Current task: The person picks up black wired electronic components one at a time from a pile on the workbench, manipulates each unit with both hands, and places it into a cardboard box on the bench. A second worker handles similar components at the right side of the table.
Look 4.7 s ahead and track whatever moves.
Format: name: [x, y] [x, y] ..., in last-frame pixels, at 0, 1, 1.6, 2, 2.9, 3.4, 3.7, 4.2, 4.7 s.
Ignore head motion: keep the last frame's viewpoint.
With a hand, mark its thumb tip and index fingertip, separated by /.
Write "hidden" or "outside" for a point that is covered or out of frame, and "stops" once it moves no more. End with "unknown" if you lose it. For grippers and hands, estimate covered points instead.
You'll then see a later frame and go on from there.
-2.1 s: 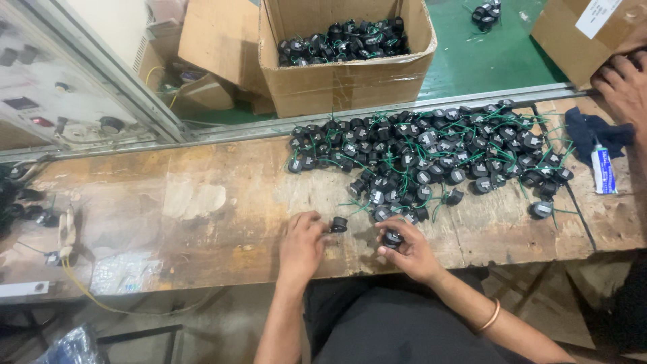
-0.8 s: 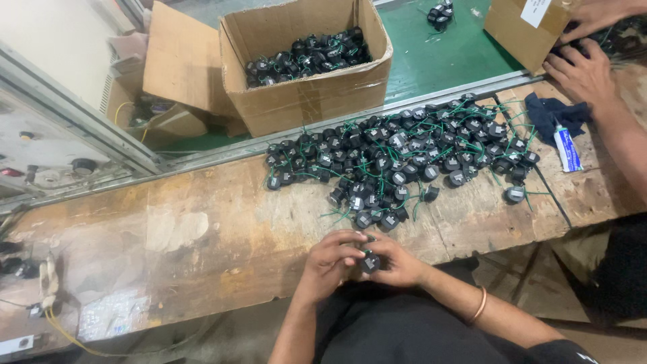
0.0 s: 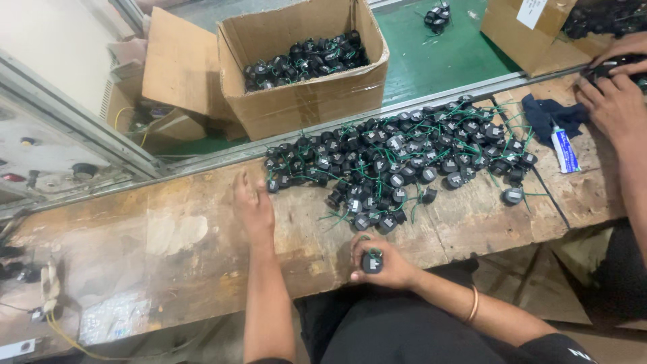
bunch of black wired components: [370, 259] [374, 255] [379, 249] [378, 249] [372, 264] [378, 242] [377, 240] [376, 240] [373, 251]
black component with green wire: [372, 261] [379, 257] [385, 251] [384, 251] [377, 266] [389, 242] [390, 240] [389, 241] [382, 257]
black component with green wire: [272, 186] [265, 212] [273, 218] [275, 237] [359, 265] [373, 236] [374, 234] [372, 234] hidden
black component with green wire: hidden [295, 223] [295, 223] [295, 223] [295, 223] [296, 236] [286, 253] [360, 249] [366, 247]
left hand: [269, 179]/[257, 170] [272, 202]/[265, 201] [281, 214]/[276, 203] [278, 233]/[275, 224] [356, 255]/[339, 244] [305, 232]/[297, 224] [294, 252]/[282, 243] [356, 239]/[358, 231] [349, 243]/[335, 249]
right hand: [353, 280]/[362, 267] [357, 272]/[357, 258] [363, 264]/[355, 245] [361, 264]/[353, 241] [358, 278]/[354, 258] [376, 253]/[363, 233] [378, 250]/[366, 231] [372, 251]/[363, 227] [360, 266]/[358, 241]

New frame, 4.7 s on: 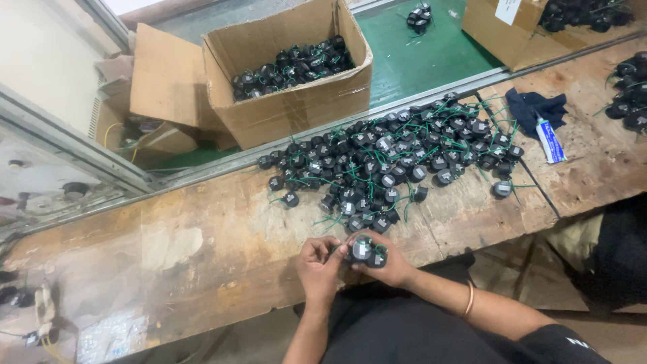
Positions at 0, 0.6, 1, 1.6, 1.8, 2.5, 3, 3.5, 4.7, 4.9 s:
bunch of black wired components: [368, 253] [370, 245] [315, 91] hidden hidden hidden hidden hidden hidden hidden
black component with green wire: [290, 199] [290, 199] [284, 212] [273, 210] [281, 211] [361, 261] [357, 263] [361, 265] [353, 262] hidden
black component with green wire: [276, 183] [276, 183] [276, 183] [280, 194] [280, 195] [285, 208] [285, 208] [284, 207] [361, 254] [358, 255]
left hand: [343, 246]/[330, 253] [272, 190]/[249, 181] [278, 197]/[255, 187] [284, 195]/[268, 184] [282, 197]/[261, 182] [358, 243]/[358, 237] [357, 252]/[346, 252] [283, 234]/[298, 222] [342, 249]/[350, 241] [350, 263]/[348, 255]
right hand: [356, 268]/[352, 244] [362, 263]/[354, 234] [300, 96]/[305, 70] [330, 254]/[315, 246] [353, 275]/[342, 264] [352, 276]/[345, 256] [351, 277]/[348, 260] [358, 275]/[342, 255] [352, 267]/[345, 253] [350, 268]/[346, 256]

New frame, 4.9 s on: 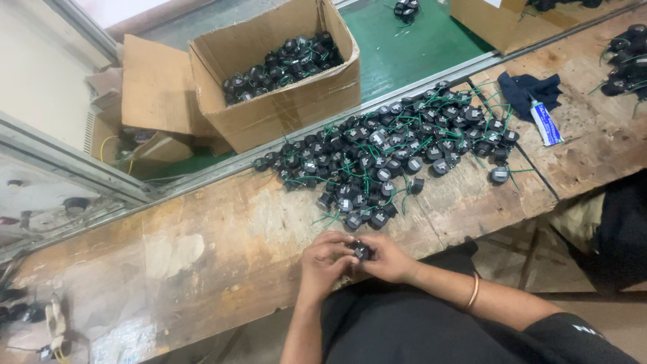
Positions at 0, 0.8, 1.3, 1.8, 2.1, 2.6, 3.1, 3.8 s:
black component with green wire: hidden [299, 199] [303, 228] [322, 239] [364, 253] [365, 254] [378, 254] [379, 246]
black component with green wire: hidden [286, 175] [286, 175] [286, 175] [286, 175] [286, 175] [286, 175] [292, 188]
left hand: [353, 260]/[350, 252] [306, 203]/[289, 192] [302, 219]/[289, 206] [323, 244]/[311, 233] [365, 242]/[362, 234] [356, 262]/[352, 252] [296, 195]/[285, 186] [292, 197]/[286, 191]
right hand: [353, 265]/[349, 253] [358, 268]/[342, 243] [360, 257]/[347, 248] [361, 264]/[350, 234] [359, 269]/[352, 233] [353, 271]/[349, 254] [359, 276]/[362, 259] [360, 262]/[351, 243]

